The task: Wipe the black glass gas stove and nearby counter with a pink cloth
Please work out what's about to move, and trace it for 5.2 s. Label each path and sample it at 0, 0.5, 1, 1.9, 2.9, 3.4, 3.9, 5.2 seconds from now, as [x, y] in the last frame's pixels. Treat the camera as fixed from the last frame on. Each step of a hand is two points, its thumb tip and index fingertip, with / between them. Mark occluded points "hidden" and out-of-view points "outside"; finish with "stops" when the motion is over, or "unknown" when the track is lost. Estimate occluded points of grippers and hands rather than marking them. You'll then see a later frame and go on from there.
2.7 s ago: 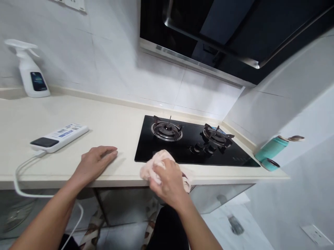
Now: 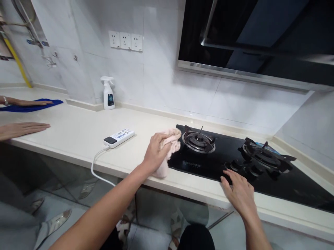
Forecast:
pink cloth: [166, 148] [175, 163] [124, 171] [177, 187] [148, 135] [149, 121] [169, 127] [145, 146]
left hand: [169, 144]/[171, 138] [190, 174]/[190, 165] [125, 183]/[132, 163] [188, 196]/[192, 186] [158, 133]/[149, 127] [161, 118]/[154, 116] [177, 127]/[174, 124] [155, 145]/[152, 138]
right hand: [223, 178]/[223, 173] [223, 179]/[223, 173] [224, 179]/[224, 173] [224, 180]/[224, 174] [222, 185]/[222, 176] unknown

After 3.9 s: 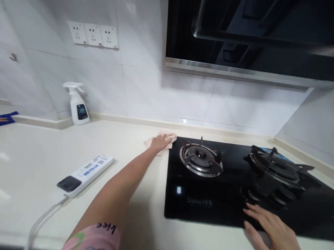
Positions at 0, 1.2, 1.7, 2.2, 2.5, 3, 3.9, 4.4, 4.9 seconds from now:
pink cloth: [162, 142] [130, 179] [140, 138] [158, 139] [160, 151] [151, 207] [166, 146] [169, 137] [167, 147]
left hand: [172, 141]/[168, 137] [145, 177]/[141, 163] [152, 135]/[144, 131] [166, 138]/[162, 133] [170, 150]/[167, 144] [164, 210]/[167, 190] [177, 144]/[171, 139] [179, 136]/[174, 132] [178, 146]/[173, 141]

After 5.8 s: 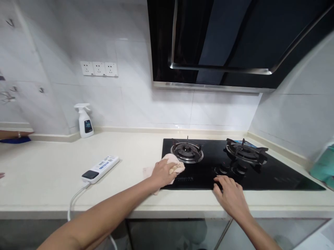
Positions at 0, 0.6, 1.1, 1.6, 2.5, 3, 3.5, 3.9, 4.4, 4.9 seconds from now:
pink cloth: [165, 171] [204, 190] [193, 215] [123, 213] [172, 216] [192, 219] [180, 223] outside outside outside
left hand: [176, 173]/[177, 164] [228, 204]/[223, 194] [207, 231]/[206, 199] [122, 225]/[125, 205] [176, 217]/[179, 206] [198, 221]/[199, 206] [174, 240]/[177, 221] outside outside/[161, 234] outside/[152, 247]
right hand: [217, 185]/[214, 181] [225, 181]/[223, 174] [220, 188]/[216, 184] [217, 191]/[215, 186] [215, 191]/[215, 185] [212, 226]/[208, 207] [202, 246]/[194, 220] [187, 249]/[181, 242] [184, 232]/[178, 236] outside/[181, 244]

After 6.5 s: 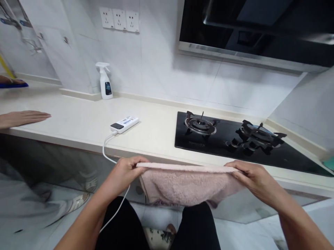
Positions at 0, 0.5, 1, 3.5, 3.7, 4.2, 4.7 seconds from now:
pink cloth: [187, 184] [197, 136] [191, 134] [214, 155] [212, 154] [183, 155] [157, 152]
left hand: [145, 167]/[149, 167] [166, 93]/[165, 96] [169, 94]/[168, 95] [187, 136]/[186, 137] [163, 139]/[163, 140] [150, 130]/[149, 131] [149, 129]/[147, 131]
right hand: [230, 169]/[224, 170] [236, 101]/[231, 103] [221, 102]/[218, 103] [241, 198]/[231, 193] [218, 159]/[214, 146] [165, 164]/[170, 142] [146, 157]/[142, 147]

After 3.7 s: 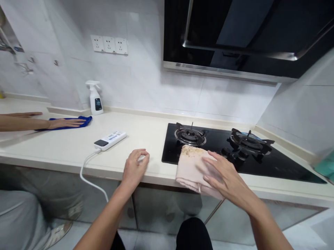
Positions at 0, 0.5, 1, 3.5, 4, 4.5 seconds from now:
pink cloth: [198, 169] [170, 172] [142, 170] [326, 183] [288, 163] hidden
left hand: [147, 156]/[148, 157] [134, 147]/[135, 147] [135, 145]/[134, 147] unknown
right hand: [205, 175]/[201, 160] [150, 184]/[156, 158] [129, 178]/[125, 167] [331, 187]/[325, 176] [276, 153]/[283, 151] unknown

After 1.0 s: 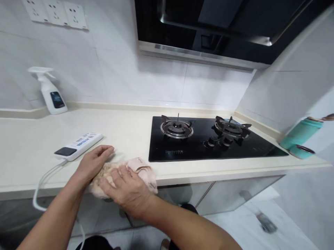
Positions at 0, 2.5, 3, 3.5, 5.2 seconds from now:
pink cloth: [125, 178] [291, 156] [261, 143] hidden hidden
right hand: [110, 191]/[102, 179] [294, 159]/[289, 151] [252, 136]/[257, 133] unknown

